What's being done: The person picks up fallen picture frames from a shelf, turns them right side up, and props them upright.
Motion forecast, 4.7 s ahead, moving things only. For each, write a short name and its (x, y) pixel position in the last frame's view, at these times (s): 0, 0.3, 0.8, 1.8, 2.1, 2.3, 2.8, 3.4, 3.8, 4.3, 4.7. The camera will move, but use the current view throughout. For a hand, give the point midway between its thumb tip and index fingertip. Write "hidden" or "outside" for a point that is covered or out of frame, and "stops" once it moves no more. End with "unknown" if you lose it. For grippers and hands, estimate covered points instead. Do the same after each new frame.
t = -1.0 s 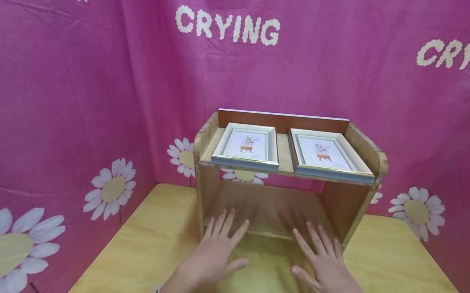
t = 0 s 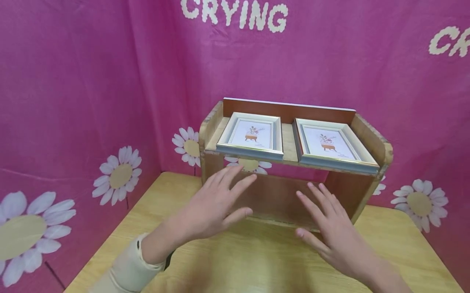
cream picture frame with plant print: (252, 134) (252, 134) (253, 134) (254, 129) (258, 115) (259, 112) (259, 112) (261, 108) (261, 106) (259, 102) (257, 103)
left hand: (256, 192) (253, 156) (242, 127) (240, 128) (243, 126) (244, 126) (243, 124) (233, 117) (234, 118) (234, 121) (235, 124)
right hand: (296, 208) (293, 174) (275, 140) (276, 135) (284, 124) (288, 120) (289, 116) (289, 113) (288, 112) (287, 107) (286, 105)

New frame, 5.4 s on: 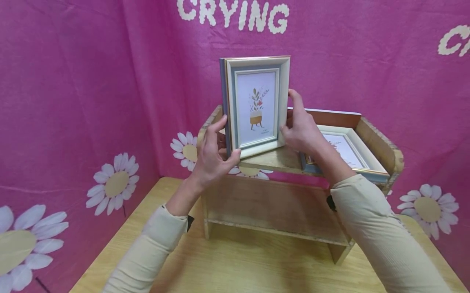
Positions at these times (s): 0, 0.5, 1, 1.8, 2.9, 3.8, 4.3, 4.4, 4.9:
cream picture frame with plant print: (256, 107) (259, 108) (261, 108) (262, 108) (266, 106) (256, 114) stops
left hand: (237, 134) (242, 139) (245, 141) (248, 141) (250, 141) (239, 136) (247, 139) stops
right hand: (285, 110) (284, 110) (283, 110) (282, 110) (295, 75) (253, 83) stops

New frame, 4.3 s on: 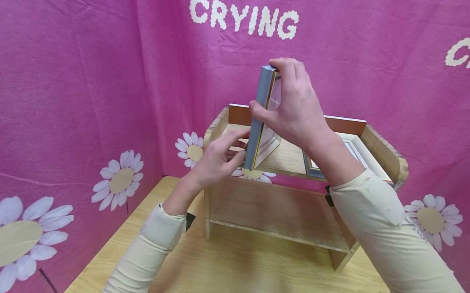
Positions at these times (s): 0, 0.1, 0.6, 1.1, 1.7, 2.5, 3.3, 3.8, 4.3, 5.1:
left hand: (253, 142) (255, 142) (252, 140) (251, 140) (246, 141) (248, 139) (246, 136) (244, 132) (243, 130) (242, 126)
right hand: (264, 87) (264, 87) (260, 85) (262, 86) (253, 89) (256, 87) (254, 87) (251, 85) (248, 82) (247, 79)

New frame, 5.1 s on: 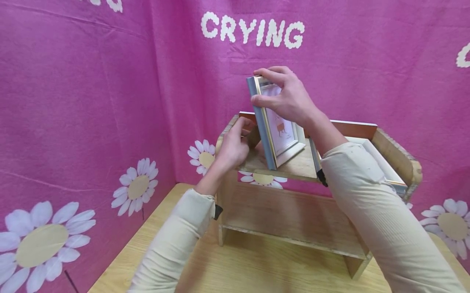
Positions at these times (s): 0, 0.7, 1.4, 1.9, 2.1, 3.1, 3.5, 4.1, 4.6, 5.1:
left hand: (253, 133) (253, 132) (270, 143) (273, 144) (273, 144) (255, 142) (253, 140) (249, 137) (246, 134) (243, 134)
right hand: (256, 88) (257, 87) (258, 86) (266, 84) (271, 81) (286, 79) (293, 77) (297, 77) (304, 77) (303, 81)

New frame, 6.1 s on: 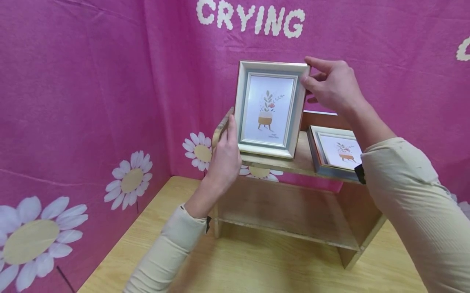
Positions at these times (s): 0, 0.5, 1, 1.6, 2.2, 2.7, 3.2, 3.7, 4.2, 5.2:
cream picture frame with plant print: (344, 152) (344, 152) (344, 152) (353, 154) (353, 155) (354, 152) (351, 148) (353, 144) (360, 126) (362, 122)
left hand: (239, 130) (255, 143) (313, 149) (328, 148) (329, 147) (329, 150) (324, 151) (321, 151) (323, 148) (315, 144)
right hand: (302, 70) (322, 70) (376, 112) (379, 157) (381, 162) (384, 170) (382, 161) (387, 160) (390, 152) (391, 144)

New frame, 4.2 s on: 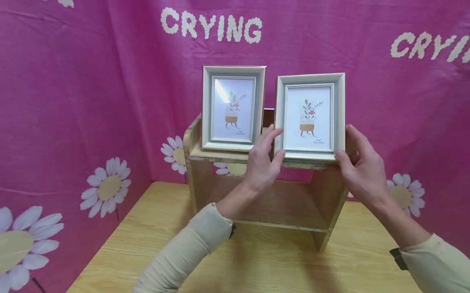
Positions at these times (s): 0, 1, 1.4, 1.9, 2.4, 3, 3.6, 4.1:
cream picture frame with plant print: (309, 117) (311, 114) (309, 113) (306, 112) (303, 112) (302, 111) (304, 111) (306, 110)
left hand: (284, 140) (276, 137) (277, 138) (279, 140) (281, 143) (285, 144) (290, 145) (294, 145)
right hand: (339, 138) (340, 132) (337, 130) (332, 126) (326, 123) (319, 121) (314, 120) (312, 120)

